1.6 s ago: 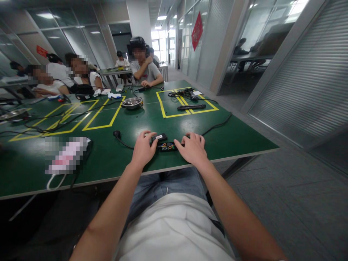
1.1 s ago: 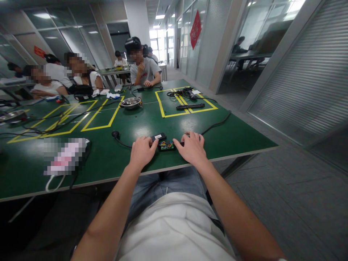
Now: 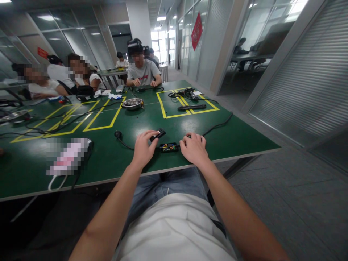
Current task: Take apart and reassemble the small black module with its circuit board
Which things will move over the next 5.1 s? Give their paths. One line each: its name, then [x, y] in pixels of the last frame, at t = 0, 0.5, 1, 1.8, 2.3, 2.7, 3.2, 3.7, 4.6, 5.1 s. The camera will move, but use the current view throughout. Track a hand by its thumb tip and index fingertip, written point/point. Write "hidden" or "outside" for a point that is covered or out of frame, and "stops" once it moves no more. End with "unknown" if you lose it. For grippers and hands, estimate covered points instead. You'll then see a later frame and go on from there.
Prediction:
black module cover with white label: [158, 135] [169, 144] [170, 145] [160, 139] [161, 139] [161, 139] [160, 135] [170, 145] [160, 137] [161, 140]
left hand: [156, 140]/[160, 134] [166, 148]/[174, 144] [167, 149]/[173, 146] [155, 141]/[158, 141] [159, 141]/[155, 149] [158, 142]/[156, 142] [158, 141]/[160, 135] [167, 149]/[172, 144] [156, 143]/[158, 139] [158, 142]/[154, 149]

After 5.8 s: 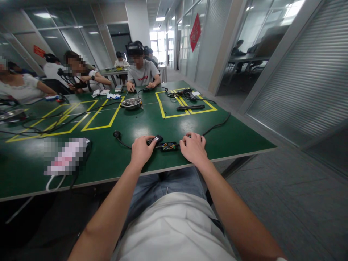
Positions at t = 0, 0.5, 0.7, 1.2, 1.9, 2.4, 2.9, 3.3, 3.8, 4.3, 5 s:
black module cover with white label: [156, 140] [156, 140] [161, 137] [169, 144] [170, 144] [170, 144] [171, 144] [171, 144] [159, 140] stops
left hand: [156, 140]/[156, 138] [156, 141]/[154, 137] [161, 141]/[162, 135] [168, 149]/[172, 144] [168, 149]/[173, 143] [169, 149]/[173, 143] [169, 149]/[173, 143] [169, 149]/[173, 144] [156, 140]/[157, 139] [159, 141]/[154, 149] [160, 143]/[154, 145]

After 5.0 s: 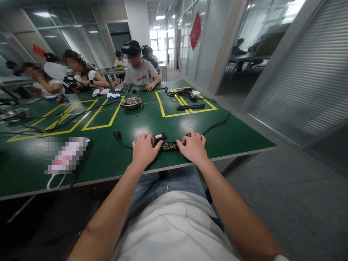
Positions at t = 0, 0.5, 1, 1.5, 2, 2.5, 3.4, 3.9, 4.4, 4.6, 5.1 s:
black module cover with white label: [159, 137] [157, 138] [169, 144] [170, 144] [171, 144] [159, 138] [158, 137] [159, 138] [160, 134] [169, 143] [170, 143]
left hand: [160, 142]/[154, 144] [156, 140]/[158, 137] [166, 147]/[172, 144] [167, 148]/[172, 144] [167, 148]/[172, 144] [155, 139]/[157, 137] [158, 140]/[153, 149] [158, 140]/[159, 136] [158, 139]/[161, 134] [165, 146]/[170, 143] [166, 148]/[173, 143]

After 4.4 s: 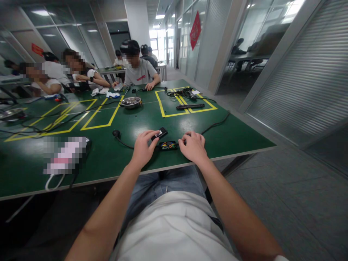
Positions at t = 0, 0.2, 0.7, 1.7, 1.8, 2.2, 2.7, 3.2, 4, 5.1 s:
black module cover with white label: [159, 134] [168, 143] [170, 143] [161, 138] [160, 138] [160, 138] [160, 138] [166, 138] [160, 137] [160, 137]
left hand: [157, 139]/[161, 134] [164, 146]/[170, 142] [166, 148]/[172, 143] [156, 139]/[155, 142] [157, 140]/[153, 147] [158, 139]/[152, 149] [158, 140]/[158, 135] [160, 141]/[164, 135] [158, 139]/[160, 136] [158, 139]/[160, 136]

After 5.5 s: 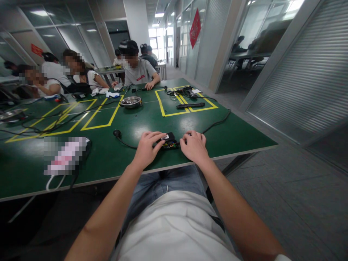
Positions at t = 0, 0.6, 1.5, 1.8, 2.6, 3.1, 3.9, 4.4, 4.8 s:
black module cover with white label: [166, 138] [171, 143] [159, 137] [159, 137] [156, 138] [169, 142] [161, 137] stops
left hand: [163, 140]/[167, 136] [169, 147]/[173, 143] [158, 139]/[154, 148] [157, 139]/[154, 148] [156, 138]/[155, 135] [167, 146]/[172, 142] [158, 140]/[160, 136] [157, 138]/[153, 148] [158, 139]/[154, 149]

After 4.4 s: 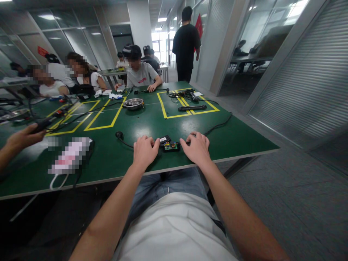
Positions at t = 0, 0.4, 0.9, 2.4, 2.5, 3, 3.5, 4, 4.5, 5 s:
black module cover with white label: [164, 140] [164, 140] [164, 140] [160, 139] [160, 139] [160, 139] [160, 140] [171, 147] [174, 148] [174, 149]
left hand: [158, 140]/[155, 150] [160, 140]/[155, 150] [161, 141]/[163, 139] [157, 141]/[153, 147] [157, 142]/[153, 150] [162, 144]/[156, 154] [165, 147]/[162, 143] [180, 157]/[184, 152] [183, 157]/[187, 154] [184, 157]/[186, 154]
right hand: [181, 140]/[184, 144] [182, 141]/[184, 146] [183, 141]/[184, 146] [181, 142]/[183, 147] [181, 142]/[183, 147] [185, 145]/[188, 152] [189, 148]/[193, 154] [194, 150]/[197, 157] stops

